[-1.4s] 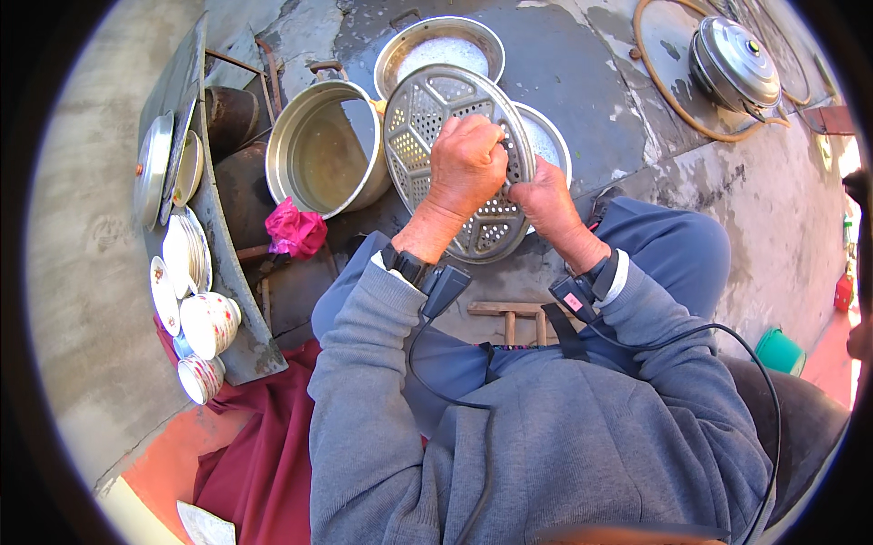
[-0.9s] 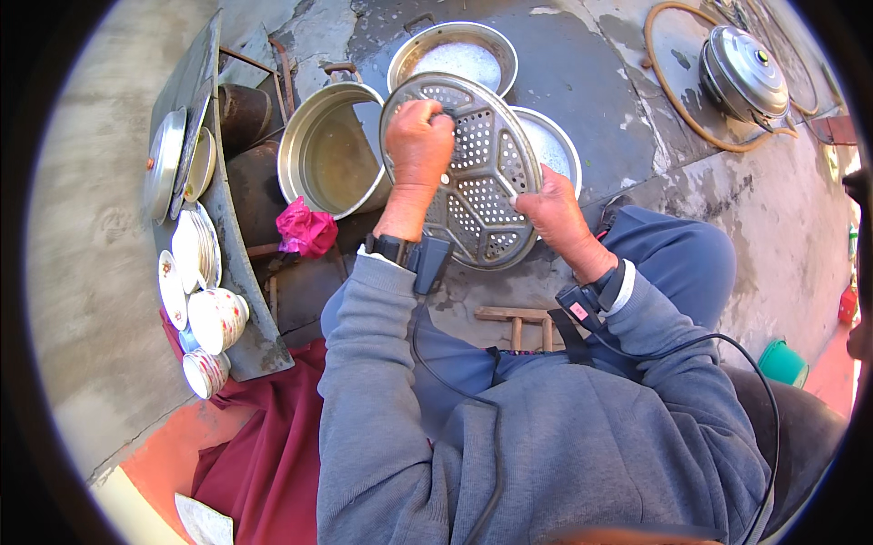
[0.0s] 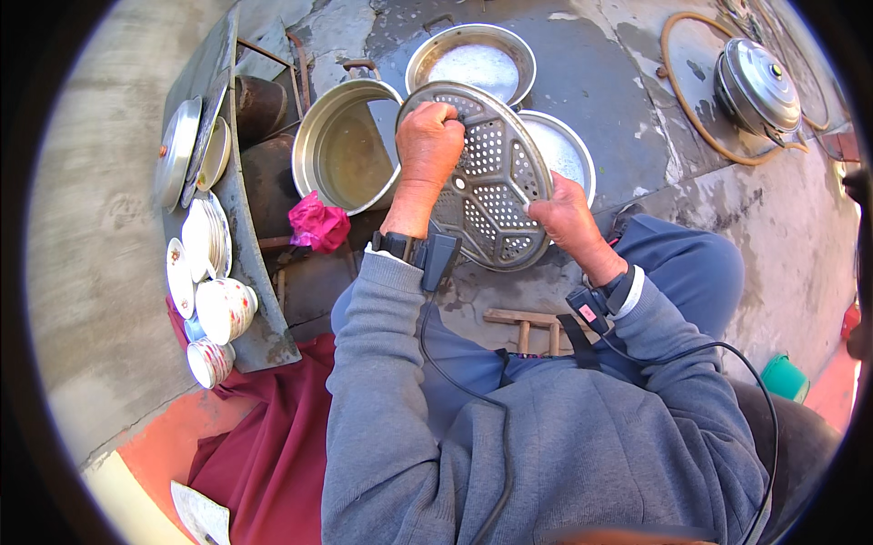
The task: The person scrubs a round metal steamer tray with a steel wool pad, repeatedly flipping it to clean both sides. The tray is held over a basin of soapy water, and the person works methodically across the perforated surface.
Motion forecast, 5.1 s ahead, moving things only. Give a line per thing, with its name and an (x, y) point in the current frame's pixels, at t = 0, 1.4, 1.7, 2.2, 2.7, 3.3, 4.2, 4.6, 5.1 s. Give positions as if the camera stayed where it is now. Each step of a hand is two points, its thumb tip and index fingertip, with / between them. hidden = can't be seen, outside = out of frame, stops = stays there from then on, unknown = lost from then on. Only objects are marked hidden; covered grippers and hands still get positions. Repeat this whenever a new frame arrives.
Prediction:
round perforated metal steamer tray: (473, 176) (474, 156) (489, 137) (495, 117) (495, 107) (478, 109) (508, 78) (522, 73) (527, 73)
grey steel wool pad: hidden hidden hidden hidden hidden (537, 174) (515, 158) (542, 182) (502, 161)
left hand: (462, 119)/(464, 114) (503, 149)/(507, 146) (483, 150)/(487, 147) (511, 169)/(516, 168) (511, 162)/(516, 161) (527, 162)/(528, 165) (534, 187)/(540, 181) (541, 205)/(548, 198) (504, 182)/(508, 171)
right hand: (527, 206)/(517, 174) (534, 185)/(527, 154) (553, 162)/(550, 130) (558, 153)/(558, 125) (559, 145)/(560, 120) (544, 157)/(543, 135) (581, 127)/(573, 112) (592, 122)/(584, 107) (589, 124)/(586, 103)

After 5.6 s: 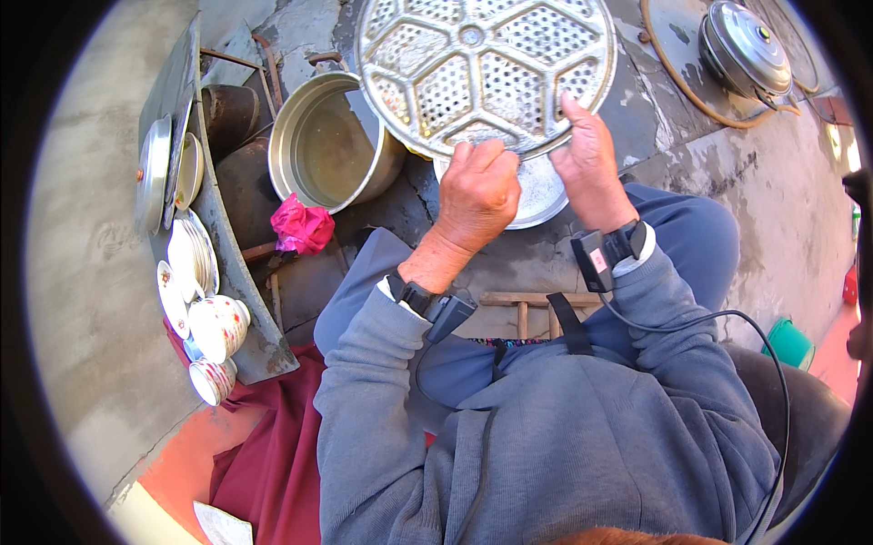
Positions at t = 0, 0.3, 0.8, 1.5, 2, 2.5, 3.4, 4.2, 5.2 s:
round perforated metal steamer tray: (482, 49) (495, 38) (490, 40) (490, 46) (498, 41) (492, 35) (502, 27) (504, 24) (489, 56)
grey steel wool pad: (488, 143) (419, 130) (430, 132) (446, 137) (455, 144) (441, 145) (393, 133) (413, 135) (435, 158)
left hand: (501, 173)/(509, 164) (424, 137)/(425, 129) (459, 150)/(462, 146) (468, 152)/(473, 151) (459, 145)/(443, 130) (433, 128)/(423, 110) (390, 113)/(382, 101) (402, 112)/(392, 101) (428, 138)/(421, 137)
right hand: (565, 92)/(551, 79) (578, 86)/(567, 71) (572, 86)/(563, 71) (569, 85)/(557, 73) (572, 86)/(556, 73) (555, 90)/(543, 74) (591, 73)/(583, 49) (592, 79)/(588, 49) (542, 111)/(540, 90)

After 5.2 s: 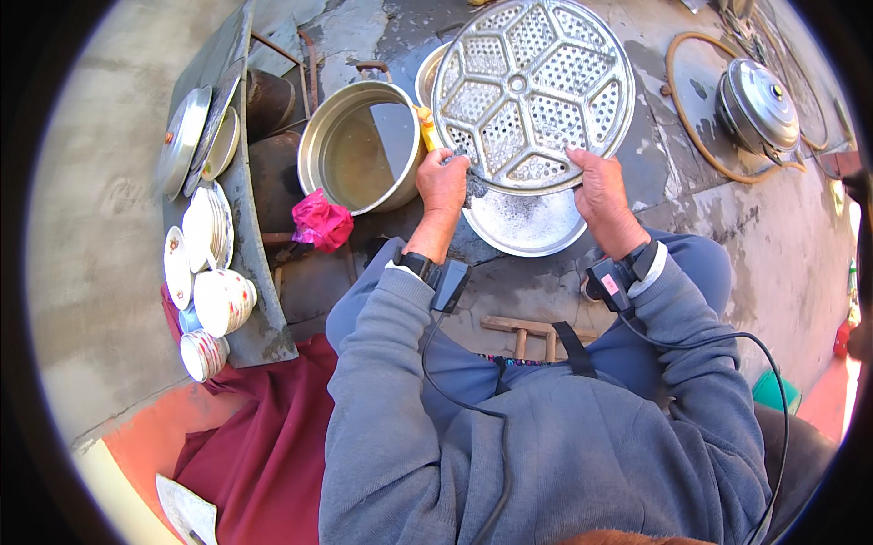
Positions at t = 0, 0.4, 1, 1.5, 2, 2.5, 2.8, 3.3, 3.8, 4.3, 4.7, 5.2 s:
round perforated metal steamer tray: (529, 91) (502, 113) (502, 121) (497, 133) (496, 137) (498, 138) (499, 139) (500, 140) (500, 142) (525, 143) (570, 151) (574, 183)
grey steel wool pad: (465, 177) (448, 185) (456, 197) (440, 188) (440, 187) (453, 197) (449, 188) (452, 194) (468, 202) (495, 205) (517, 209) (503, 209)
left hand: (462, 158)/(455, 156) (447, 172)/(438, 169) (452, 184)/(446, 184) (442, 182)/(432, 181) (443, 194)/(431, 183) (451, 204)/(445, 192) (447, 195)/(447, 188) (450, 199)/(449, 194) (467, 211)/(466, 203) (495, 214)/(493, 199) (521, 216)/(513, 198) (500, 203)/(483, 193)
right hand: (571, 147)/(571, 128) (533, 160)/(536, 141) (529, 171)/(533, 156) (521, 174)/(524, 163) (517, 185)/(517, 179) (523, 184)/(521, 178) (525, 185)/(523, 181) (527, 189)/(525, 183) (530, 189)/(527, 186) (563, 185)/(558, 176) (613, 187)/(607, 179) (600, 214)/(602, 211)

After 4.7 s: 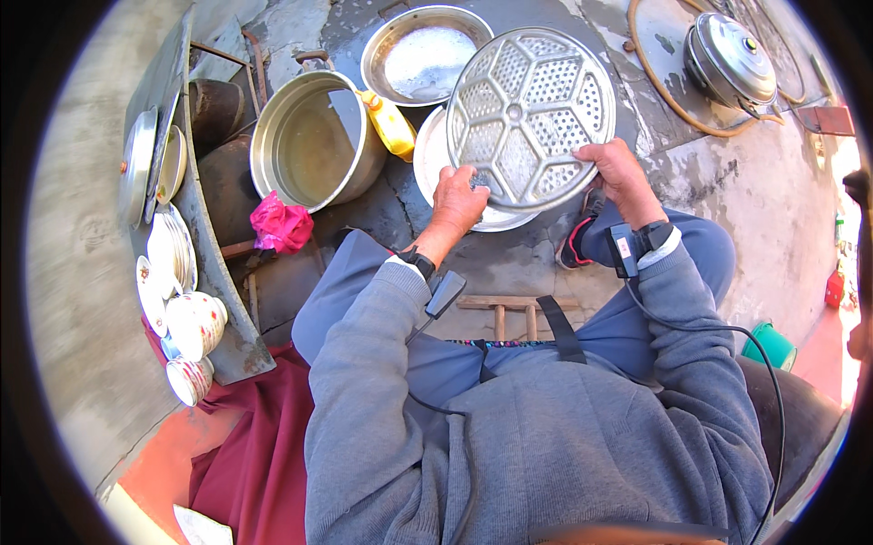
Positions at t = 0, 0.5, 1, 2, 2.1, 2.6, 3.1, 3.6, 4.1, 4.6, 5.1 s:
round perforated metal steamer tray: (527, 117) (536, 149) (523, 151) (527, 160) (526, 160) (531, 166) (530, 165) (527, 165) stops
grey steel wool pad: (477, 184) (465, 184) (547, 127) (465, 157) (474, 149) (478, 146) (482, 142) (487, 138) (490, 133) (560, 132) (530, 127)
left hand: (483, 190)/(472, 173) (462, 178)/(443, 170) (555, 141)/(549, 120) (465, 160)/(462, 157) (475, 149)/(471, 147) (526, 116)/(528, 112) (524, 120)/(523, 112) (490, 139)/(491, 132) (491, 137)/(490, 131) (554, 139)/(559, 130) (559, 118)/(567, 113)
right hand: (577, 151)/(570, 143) (568, 179)/(569, 176) (559, 191)/(556, 176) (569, 173)/(575, 151) (569, 170)/(577, 145) (568, 177)/(573, 154) (565, 177)/(568, 153) (565, 176)/(568, 153) (562, 175)/(565, 153) stops

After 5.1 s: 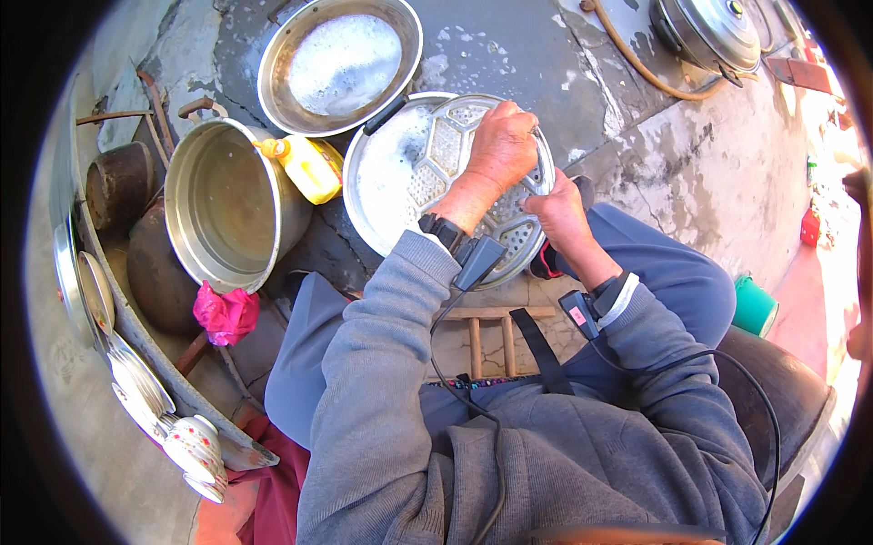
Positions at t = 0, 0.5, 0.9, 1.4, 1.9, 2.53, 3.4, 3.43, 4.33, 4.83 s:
grey steel wool pad: (479, 134) (445, 129) (423, 126) (464, 134) (435, 170) (458, 163) (418, 169) (406, 171) (504, 179) (435, 212)
left hand: (517, 124)/(526, 116) (505, 119)/(511, 112) (424, 129)/(425, 122) (464, 144)/(467, 133) (439, 177)/(437, 168) (458, 164)/(460, 154) (421, 177)/(422, 170) (405, 178)/(406, 171) (500, 184)/(496, 173) (435, 215)/(427, 205)
right hand: (523, 202)/(523, 170) (521, 202)/(519, 171) (519, 202)/(518, 171) (521, 200)/(518, 170) (526, 195)/(526, 167) (530, 195)/(528, 166) (530, 195)/(529, 166) (530, 194)/(529, 166) (536, 173)/(525, 163) (532, 171)/(521, 161)

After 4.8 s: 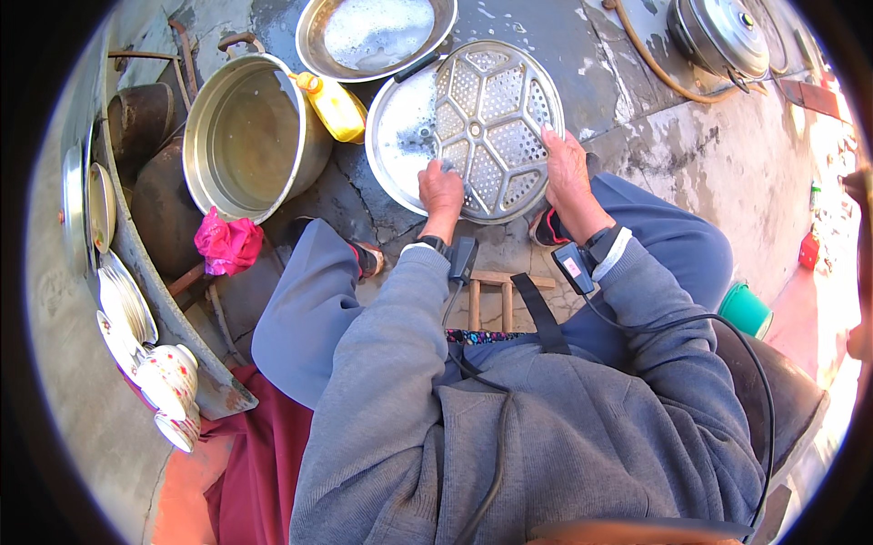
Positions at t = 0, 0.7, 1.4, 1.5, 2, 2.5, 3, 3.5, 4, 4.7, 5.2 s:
round perforated metal steamer tray: (492, 131) (492, 130) (498, 110) (489, 125) (490, 165) (511, 149) (501, 142) stops
grey steel wool pad: (449, 169) (466, 166) (403, 164) (379, 159) (382, 183) (453, 179) (469, 110) (440, 117) (510, 76) (433, 108) (528, 86)
left hand: (449, 171)/(442, 161) (462, 177)/(458, 164) (396, 151)/(387, 150) (367, 147)/(362, 144) (376, 166)/(379, 159) (458, 188)/(450, 174) (470, 120)/(467, 107) (439, 122)/(435, 112) (506, 80)/(511, 69) (431, 110)/(428, 105) (526, 95)/(530, 85)
right hand: (547, 127)/(537, 121) (541, 130)/(533, 122) (579, 141)/(570, 118) (571, 144)/(563, 123) (550, 151)/(532, 154) (578, 127)/(581, 109) (547, 148)/(556, 119) (542, 148)/(548, 120) (541, 151)/(545, 124) stops

